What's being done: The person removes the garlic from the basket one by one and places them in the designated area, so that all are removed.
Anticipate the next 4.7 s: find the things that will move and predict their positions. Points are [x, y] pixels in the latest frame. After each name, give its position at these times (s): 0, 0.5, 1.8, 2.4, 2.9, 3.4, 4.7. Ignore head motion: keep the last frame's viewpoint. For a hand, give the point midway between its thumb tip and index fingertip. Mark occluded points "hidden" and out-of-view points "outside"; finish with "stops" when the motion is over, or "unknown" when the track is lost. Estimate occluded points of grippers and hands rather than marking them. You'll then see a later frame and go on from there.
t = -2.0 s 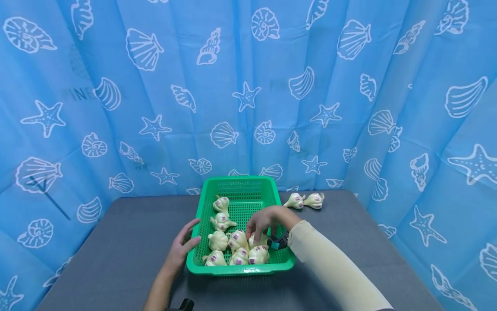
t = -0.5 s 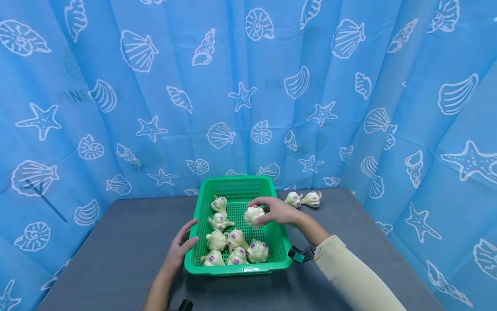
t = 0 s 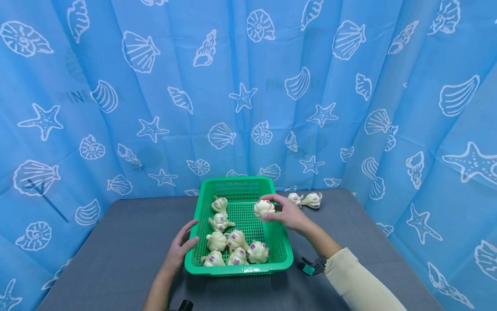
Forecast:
white garlic bulb with purple marks: [264, 209] [279, 197] [305, 212] [322, 213] [332, 211] [334, 207] [327, 198]
right hand: [266, 207] [283, 194] [311, 212] [329, 213] [340, 210] [341, 207] [336, 205]

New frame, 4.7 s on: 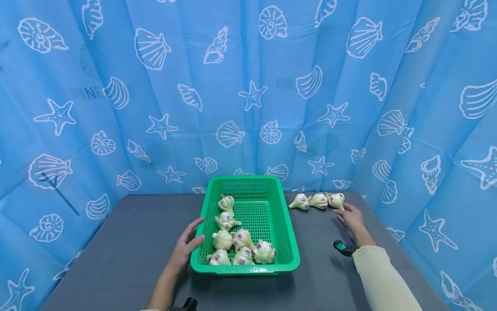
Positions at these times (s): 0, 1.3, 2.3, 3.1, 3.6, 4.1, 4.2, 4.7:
right hand: [345, 207] [329, 210] [306, 190] [285, 189] [269, 199] [258, 206] [255, 208] [247, 220]

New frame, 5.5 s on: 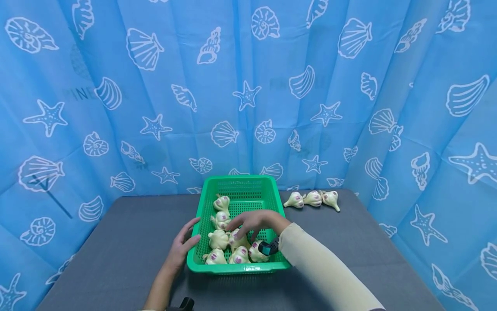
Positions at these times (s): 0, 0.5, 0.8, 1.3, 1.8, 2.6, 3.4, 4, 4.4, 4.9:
white garlic bulb with purple marks: [238, 239] [238, 240] [238, 240] [240, 238] [241, 225] [255, 209] [285, 198] [296, 200] [298, 205] [298, 209]
right hand: [234, 235] [234, 237] [234, 237] [236, 236] [239, 222] [255, 208] [289, 197] [299, 198] [299, 202] [300, 204]

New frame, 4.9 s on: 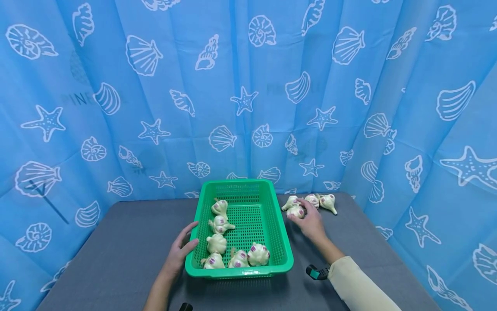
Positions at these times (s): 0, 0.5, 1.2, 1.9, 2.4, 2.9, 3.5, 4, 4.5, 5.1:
right hand: [297, 208] [293, 210] [294, 211] [300, 204] [293, 194] [286, 190] [267, 190] [253, 201] [247, 220] [249, 242]

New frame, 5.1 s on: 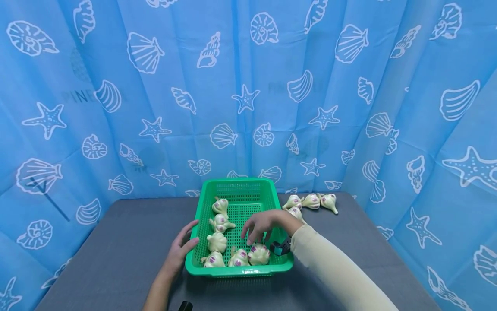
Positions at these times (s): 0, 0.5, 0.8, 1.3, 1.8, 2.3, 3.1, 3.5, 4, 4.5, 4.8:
white garlic bulb with purple marks: [259, 254] [260, 257] [258, 255] [255, 247] [248, 226] [248, 211] [260, 192] [272, 187] [287, 185] [300, 194] [307, 201]
right hand: [249, 241] [253, 254] [253, 251] [250, 238] [250, 217] [253, 205] [267, 190] [281, 185] [296, 184] [310, 193] [316, 199]

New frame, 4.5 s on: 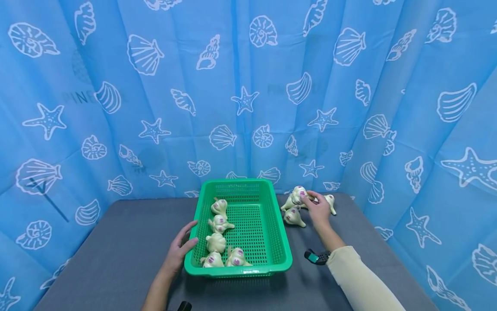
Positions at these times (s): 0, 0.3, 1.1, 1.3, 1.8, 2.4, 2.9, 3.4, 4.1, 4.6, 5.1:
white garlic bulb with purple marks: [299, 195] [306, 202] [308, 214] stops
right hand: [309, 194] [315, 200] [320, 212] [320, 214] [321, 217] [311, 211] [291, 211] [265, 211] [243, 228] [236, 242] [234, 256]

